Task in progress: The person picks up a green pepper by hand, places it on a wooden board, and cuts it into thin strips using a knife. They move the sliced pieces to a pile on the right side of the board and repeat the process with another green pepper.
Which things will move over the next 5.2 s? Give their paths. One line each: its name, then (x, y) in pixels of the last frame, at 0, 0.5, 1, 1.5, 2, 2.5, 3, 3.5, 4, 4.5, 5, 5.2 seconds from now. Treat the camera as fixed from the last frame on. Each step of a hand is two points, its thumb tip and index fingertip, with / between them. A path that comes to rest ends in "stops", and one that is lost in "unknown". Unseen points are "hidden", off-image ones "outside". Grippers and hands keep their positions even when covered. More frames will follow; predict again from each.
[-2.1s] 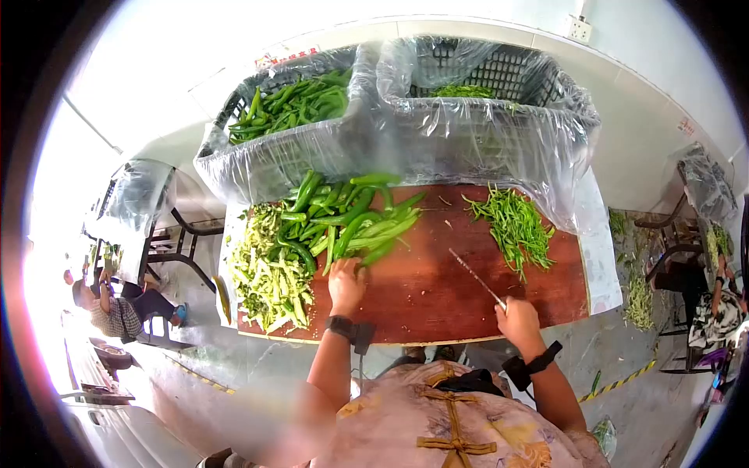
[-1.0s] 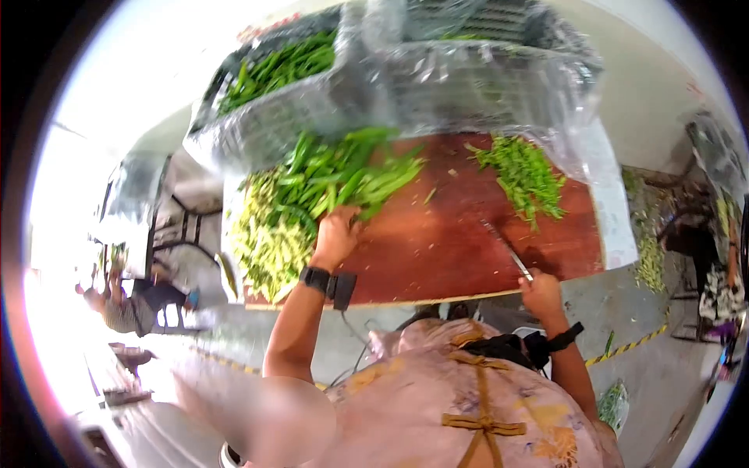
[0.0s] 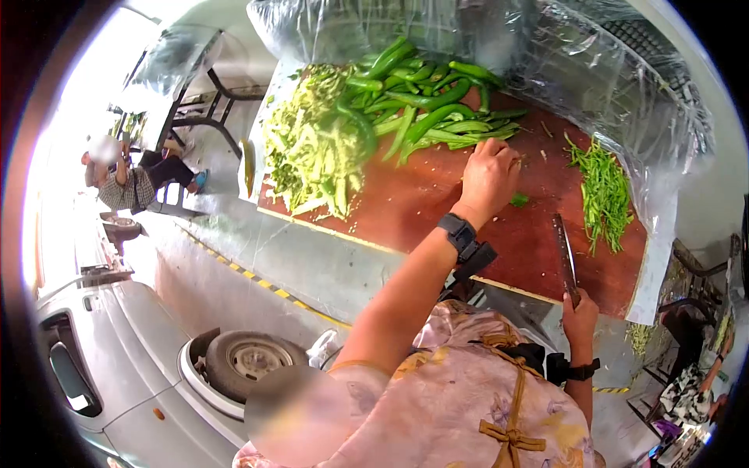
kitchen knife: (565, 257) (563, 257) (564, 248) (545, 239) (542, 238) (547, 245) (540, 214) (543, 237) (548, 243) (546, 216) (544, 237) (542, 213)
split green pepper piece: (518, 200) (518, 200) (525, 206) (525, 211) (522, 210) (525, 211) (529, 212) (527, 215) stops
left hand: (517, 162)/(515, 157) (593, 153)/(593, 148) (505, 210)/(518, 200) (537, 244)/(544, 241) (537, 244)/(549, 241) (537, 245)/(546, 243) (539, 247)/(548, 243) (536, 245)/(546, 243) (536, 240)/(544, 238) (540, 241)/(546, 239) (534, 238)/(541, 237) (534, 238)/(543, 237)
right hand: (568, 293)/(571, 288) (566, 293)/(571, 290) (566, 285)/(569, 285) (553, 276)/(558, 277) (553, 273)/(557, 276) (555, 280)/(561, 283) (552, 251)/(555, 256) (553, 274)/(554, 280) (555, 274)/(558, 280) (552, 243)/(554, 250) (551, 276)/(553, 284) (550, 244)/(551, 251)

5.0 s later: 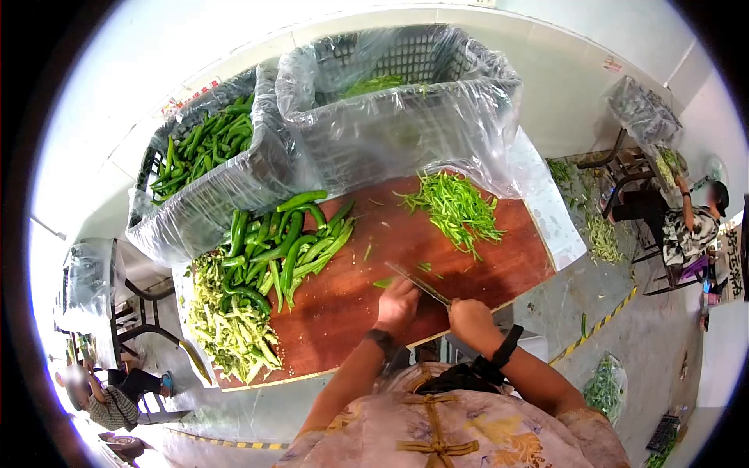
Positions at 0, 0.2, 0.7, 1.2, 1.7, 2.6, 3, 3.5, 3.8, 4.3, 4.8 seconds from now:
kitchen knife: (421, 285) (408, 269) (426, 289) (424, 271) (413, 281) (411, 274) (429, 291) (415, 256) (428, 292) (413, 264) (409, 278)
right hand: (449, 308)/(457, 310) (430, 286)/(437, 290) (453, 309)/(461, 310) (441, 288)/(449, 290) (436, 301)/(444, 303) (433, 292)/(441, 292) (450, 308)/(459, 308) (439, 281)/(447, 281) (453, 311)/(461, 312) (435, 288)/(442, 288) (427, 294)/(435, 296)

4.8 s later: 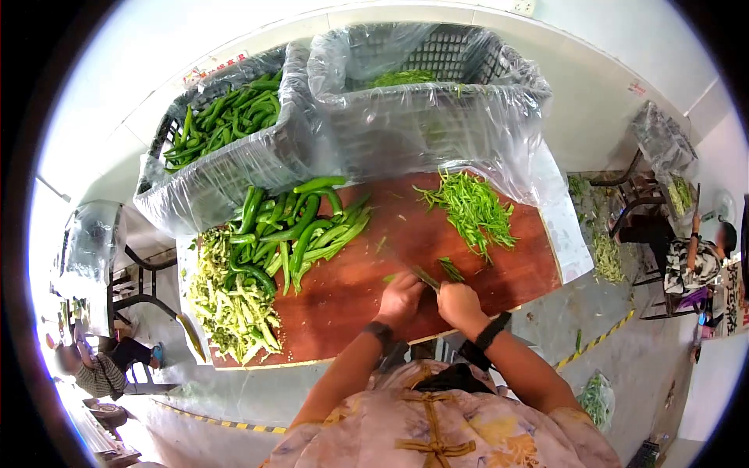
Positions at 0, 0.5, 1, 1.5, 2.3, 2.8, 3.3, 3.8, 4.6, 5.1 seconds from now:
kitchen knife: (421, 274) (433, 285) (423, 253) (429, 282) (428, 281) (441, 245) (471, 246) (465, 272) (460, 285) (444, 285)
split green pepper piece: (401, 276) (410, 279) (423, 280) (400, 276) (408, 278) (423, 280) stops
thin green pepper strips: (451, 270) (451, 270) (442, 262) (447, 266) (447, 266) (459, 259) (481, 237) hidden hidden hidden
right hand: (437, 292)/(445, 295) (460, 310)/(467, 311) (443, 277)/(451, 279) (454, 308)/(462, 310) (454, 308)/(460, 311) (465, 275)/(473, 276) (489, 276)/(495, 275) (480, 302)/(484, 296) (477, 309)/(483, 301) (468, 307)/(476, 305)

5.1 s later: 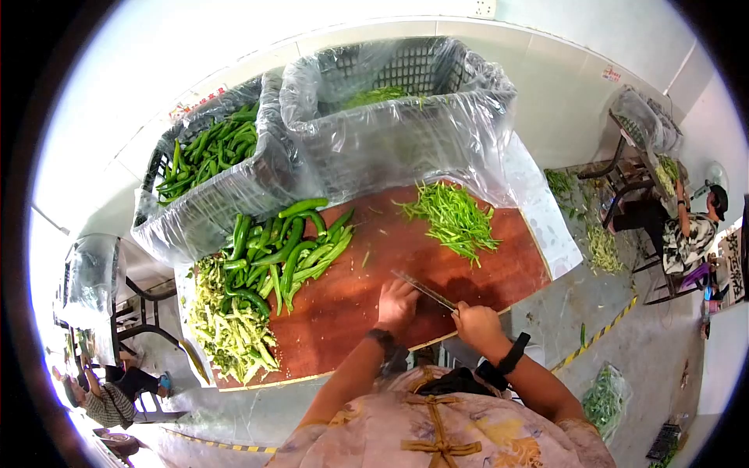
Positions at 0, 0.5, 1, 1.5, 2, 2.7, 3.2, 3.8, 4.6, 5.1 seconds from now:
kitchen knife: (428, 292) (415, 279) (426, 292) (425, 284) (412, 280) (423, 292) (418, 277) (401, 269) (411, 262) (411, 289)
left hand: (412, 295)/(418, 290) (415, 294)/(420, 287) (411, 293)/(414, 288) (408, 294)/(414, 285) (407, 295)/(413, 288) (403, 294)/(410, 287) (404, 292)/(410, 285) (402, 293)/(407, 286) stops
right hand: (454, 312)/(462, 309) (436, 297)/(445, 296) (448, 312)/(457, 311) (438, 296)/(447, 296) (430, 297)/(439, 298) (445, 311)/(456, 311) (441, 299)/(450, 299) (425, 294)/(435, 296) (433, 288)/(443, 290) (436, 310)/(445, 311)

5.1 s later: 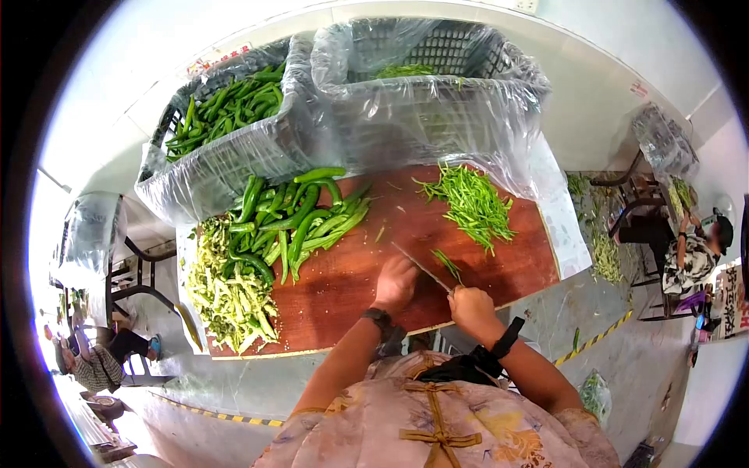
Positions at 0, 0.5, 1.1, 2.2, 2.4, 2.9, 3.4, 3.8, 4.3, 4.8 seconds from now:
kitchen knife: (425, 270) (423, 263) (420, 247) (441, 277) (435, 271) (436, 272) (417, 247) (437, 268) (427, 261) (434, 270)
split green pepper piece: (415, 270) (423, 273) (424, 274) (424, 272) (424, 271) (430, 276) (423, 269) (427, 275) (421, 268) (428, 276)
right hand: (448, 295)/(457, 296) (446, 287)/(456, 288) (441, 271)/(450, 274) (464, 301)/(472, 301) (458, 296)/(466, 297) (457, 293)/(467, 294) (436, 275)/(445, 279) (454, 293)/(465, 297) (446, 291)/(456, 294) (452, 298)/(462, 302)

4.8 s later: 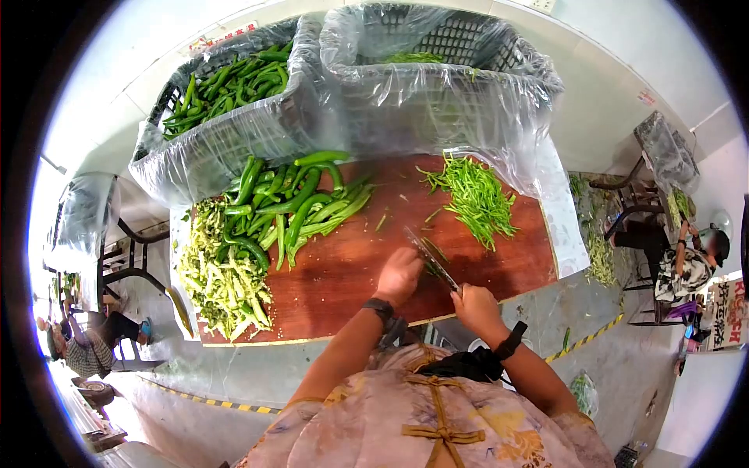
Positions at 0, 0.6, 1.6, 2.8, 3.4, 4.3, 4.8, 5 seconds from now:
kitchen knife: (435, 262) (435, 248) (431, 259) (430, 285) (470, 227) (456, 263) (473, 254) (474, 257)
curved whole green pepper: (301, 213) (301, 213) (301, 213) (301, 213) (301, 213) (323, 206) (419, 245) (424, 249)
left hand: (414, 268)/(420, 262) (418, 267)/(421, 264) (417, 265)/(419, 262) (385, 261)/(389, 251) (307, 257)/(305, 247) (315, 219)/(310, 201) (390, 245)/(396, 235) (406, 249)/(416, 237)
right hand: (452, 291)/(462, 295) (450, 279)/(459, 284) (450, 289)/(459, 293) (462, 306)/(466, 297) (479, 251)/(487, 250) (469, 287)/(476, 281) (483, 281)/(486, 281) (484, 282)/(488, 280)

